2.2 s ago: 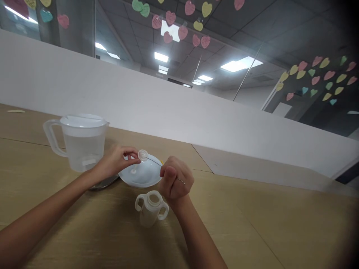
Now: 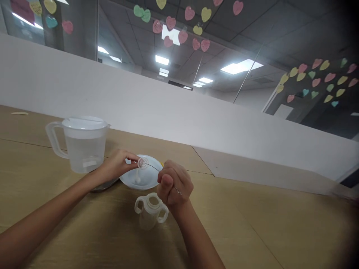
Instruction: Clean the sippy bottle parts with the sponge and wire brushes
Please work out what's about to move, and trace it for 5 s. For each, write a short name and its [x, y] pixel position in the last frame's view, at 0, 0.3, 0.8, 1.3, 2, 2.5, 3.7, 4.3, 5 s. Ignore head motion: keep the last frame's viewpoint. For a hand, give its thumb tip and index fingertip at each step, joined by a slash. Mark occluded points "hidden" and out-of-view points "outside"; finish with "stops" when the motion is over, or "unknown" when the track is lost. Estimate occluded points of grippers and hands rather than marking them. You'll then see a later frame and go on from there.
thin wire brush: [160, 173] [162, 171] [166, 167] [165, 163] stops
left hand: [142, 163]/[145, 164] [143, 161]/[147, 161] stops
right hand: [167, 176]/[159, 186] [168, 168]/[159, 181] [159, 158]/[150, 167] [160, 155]/[153, 165] [158, 155]/[151, 162] stops

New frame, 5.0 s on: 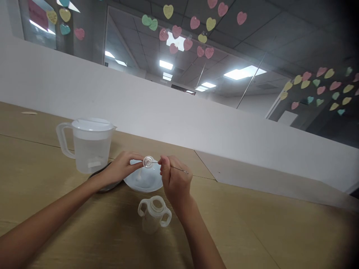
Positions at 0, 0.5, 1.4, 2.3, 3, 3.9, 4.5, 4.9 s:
thin wire brush: [168, 166] [169, 166] [169, 167] [167, 168] [167, 166] [166, 167] [157, 162] [160, 164]
right hand: [164, 158]/[158, 167] [163, 159]/[157, 169] [163, 159]/[158, 168] [161, 159]/[156, 168] [163, 159]/[158, 168] [159, 160]/[154, 168] [153, 157]/[148, 168] [156, 160]/[148, 169]

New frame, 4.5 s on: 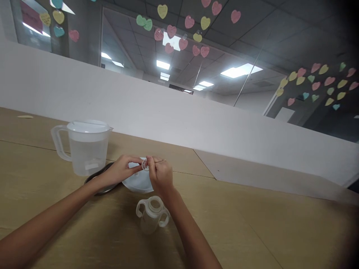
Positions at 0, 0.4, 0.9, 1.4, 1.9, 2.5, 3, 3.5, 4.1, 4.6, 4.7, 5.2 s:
thin wire brush: [154, 162] [156, 164] [156, 159] [167, 161] [177, 155] [156, 174] hidden hidden [145, 179] stops
clear round insert with straw: [145, 164] [144, 163] [147, 164] [147, 160] [144, 167] [146, 169] [156, 175] [161, 176] [161, 189] [155, 203] stops
white collar ring with clear spout: hidden [94, 180] [94, 180] [94, 180] [94, 180] [94, 180] [94, 180] [94, 180] [94, 180] [95, 182] [95, 182] [128, 174]
left hand: [146, 168]/[151, 167] [146, 166]/[152, 166] [146, 166]/[147, 168] [144, 161]/[146, 162] [141, 166]/[143, 167] [147, 173]/[146, 177] [159, 180]/[160, 184] [162, 182]/[163, 187] [114, 172]/[114, 176] unknown
right hand: [149, 157]/[145, 168] [152, 160]/[144, 169] [151, 155]/[148, 169] [170, 153]/[162, 167] [183, 146]/[175, 160] [158, 174]/[156, 177] [158, 162]/[155, 175] [158, 175]/[156, 179] [162, 192]/[157, 185] [157, 196]/[152, 184] [155, 195]/[152, 182] [140, 185]/[139, 167]

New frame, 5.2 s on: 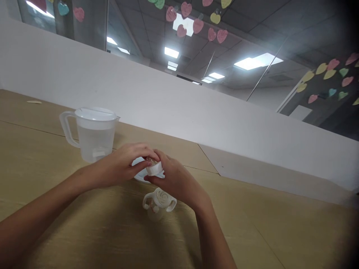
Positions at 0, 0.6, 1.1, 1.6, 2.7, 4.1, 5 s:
white collar ring with clear spout: hidden [156, 159] [159, 156] [184, 149] [190, 156] [190, 157] [184, 157]
left hand: [153, 161]/[159, 162] [149, 145]/[148, 136] [151, 149]/[154, 145] unknown
right hand: [148, 176]/[147, 158] [147, 169]/[151, 138] [152, 159]/[154, 139] [173, 149]/[178, 135] [168, 154]/[172, 138] [166, 155]/[171, 139] [161, 158]/[166, 152]

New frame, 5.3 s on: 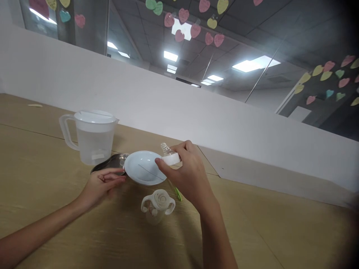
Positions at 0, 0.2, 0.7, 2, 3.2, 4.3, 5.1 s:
white collar ring with clear spout: [170, 157] [170, 157] [166, 179] [155, 189] [155, 193] [154, 193] [150, 198]
clear sippy bottle with two handles: [157, 208] [157, 208] [157, 208] [148, 202] [149, 207] [146, 212] [145, 218]
left hand: [123, 176]/[124, 172] [119, 173]/[120, 181] [149, 227]/[150, 187] [149, 217]/[156, 195] [149, 215]/[153, 197] [149, 217]/[152, 186] [152, 207]/[154, 186]
right hand: [159, 159]/[166, 158] [159, 160]/[165, 160] [167, 186]/[159, 176] [162, 191]/[151, 188] [161, 196]/[150, 190] [151, 193]/[153, 187] [153, 191]/[153, 188]

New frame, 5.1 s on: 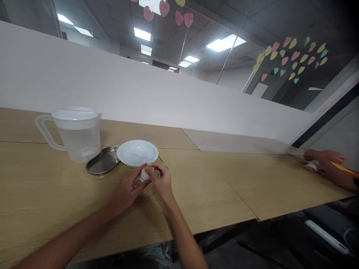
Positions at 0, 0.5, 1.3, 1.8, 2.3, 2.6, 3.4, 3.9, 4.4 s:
clear dome bottle cap: [114, 152] [114, 152] [114, 152] [114, 152] [114, 152] [114, 152] [114, 143] [149, 166] [149, 169]
left hand: [149, 179]/[148, 165] [148, 184]/[143, 165] [149, 184]/[147, 165] [149, 184]/[145, 163] [148, 185]/[145, 161] [113, 155]/[110, 141] [119, 145]/[116, 137] [146, 172]/[151, 159] [146, 174]/[150, 163]
right hand: [148, 168]/[148, 166] [149, 175]/[153, 162] [154, 176]/[155, 166] [146, 177]/[154, 164] [145, 175]/[152, 166] [145, 176]/[152, 165] [146, 176]/[151, 165] stops

